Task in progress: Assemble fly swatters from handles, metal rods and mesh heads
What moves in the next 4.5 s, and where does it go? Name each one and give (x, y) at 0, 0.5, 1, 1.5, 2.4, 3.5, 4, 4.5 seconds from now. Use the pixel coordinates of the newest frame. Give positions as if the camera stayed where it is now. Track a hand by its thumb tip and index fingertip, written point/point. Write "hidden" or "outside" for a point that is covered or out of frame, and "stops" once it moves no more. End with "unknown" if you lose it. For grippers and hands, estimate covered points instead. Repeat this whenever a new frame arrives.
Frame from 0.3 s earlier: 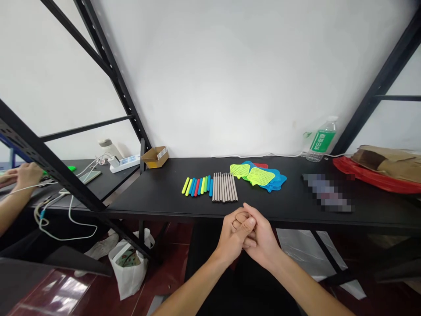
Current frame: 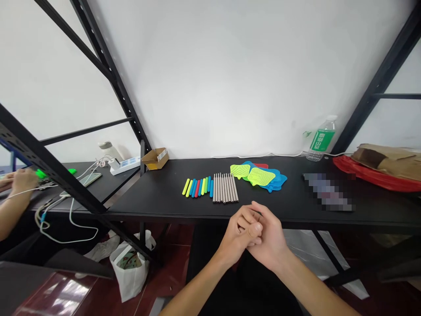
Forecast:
yellow swatter handle: (186, 186) (186, 186) (186, 186) (186, 186) (181, 184) (236, 206) stops
metal rod: (236, 188) (236, 188) (236, 188) (236, 188) (237, 191) (269, 191) stops
left hand: (263, 225)/(259, 222) (265, 230)/(257, 239) (260, 231)/(258, 231) (184, 184)/(184, 185) (181, 188)/(180, 190) (230, 209)/(231, 208) stops
right hand: (252, 202)/(260, 225) (255, 204)/(255, 217) (266, 202)/(262, 208) (238, 181)/(238, 186) (235, 189)/(235, 187) (268, 189)/(270, 190) stops

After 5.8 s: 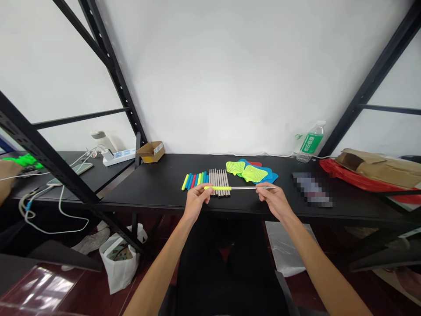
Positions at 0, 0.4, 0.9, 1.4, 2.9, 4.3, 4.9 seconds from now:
right hand: (259, 188)/(257, 187) (257, 190)/(254, 188) (255, 190)/(253, 191) (255, 189)/(253, 186) (254, 188)/(256, 200) (254, 188)/(254, 196) (253, 190)/(250, 189)

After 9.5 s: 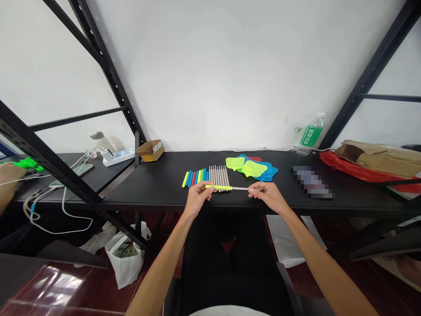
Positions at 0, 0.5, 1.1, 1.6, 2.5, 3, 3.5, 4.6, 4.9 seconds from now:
metal rod: (247, 189) (246, 189) (246, 189) (247, 190) (246, 189) (246, 191) (245, 193) (235, 180) (235, 180)
yellow mesh swatter head: (254, 169) (254, 169) (254, 169) (254, 169) (254, 169) (254, 169) (254, 169) (263, 153) (281, 165)
left hand: (213, 188)/(214, 185) (212, 186)/(213, 184) (214, 187)/(215, 184) (216, 190)/(217, 186) (216, 187)/(221, 187) (218, 190)/(222, 189) (224, 195)/(227, 196) (215, 188)/(218, 186) (215, 188)/(218, 185)
right hand: (249, 190)/(248, 192) (248, 192)/(246, 185) (248, 191)/(244, 191) (248, 190)/(248, 198) (248, 190)/(243, 190) (248, 190)/(245, 198) (246, 192)/(243, 199) (264, 153)/(263, 153) (286, 166)/(287, 167)

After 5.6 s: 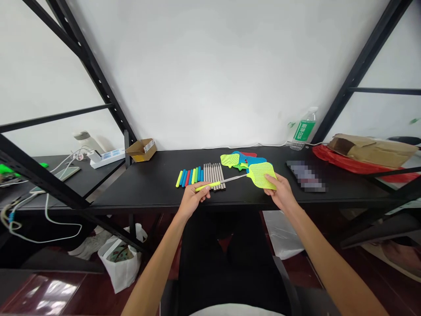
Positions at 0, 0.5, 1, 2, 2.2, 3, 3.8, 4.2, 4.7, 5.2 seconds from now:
right hand: (265, 175)/(264, 178) (265, 177)/(264, 177) (266, 176)/(265, 175) (264, 177)/(263, 175) (265, 177)/(263, 175) (262, 177)/(261, 177) (274, 168)/(263, 165) (277, 175)/(270, 167) (272, 175)/(265, 174) (269, 179)/(271, 184)

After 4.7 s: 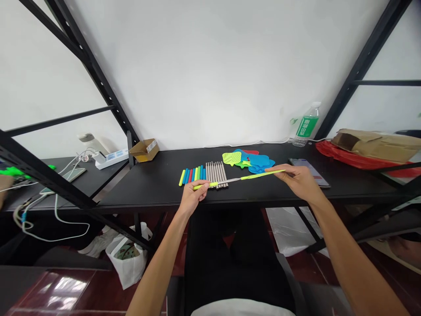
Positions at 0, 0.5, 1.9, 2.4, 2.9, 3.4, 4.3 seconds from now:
yellow swatter handle: (207, 185) (207, 185) (205, 185) (209, 187) (217, 197) (165, 181) (165, 184)
metal rod: (230, 180) (231, 181) (229, 178) (234, 180) (237, 186) (173, 167) (170, 174)
yellow mesh swatter head: (264, 174) (264, 174) (265, 172) (268, 172) (263, 171) (183, 153) (177, 162)
left hand: (209, 184)/(211, 183) (210, 186)/(212, 184) (208, 182)/(209, 183) (213, 188)/(216, 186) (224, 197)/(226, 198) (168, 178)/(167, 178) (165, 182)/(162, 181)
right hand: (274, 172)/(267, 171) (271, 176)/(273, 181) (276, 171)/(268, 163) (276, 169)/(269, 163) (267, 170)/(263, 165) (270, 169)/(264, 164) (266, 172)/(261, 170)

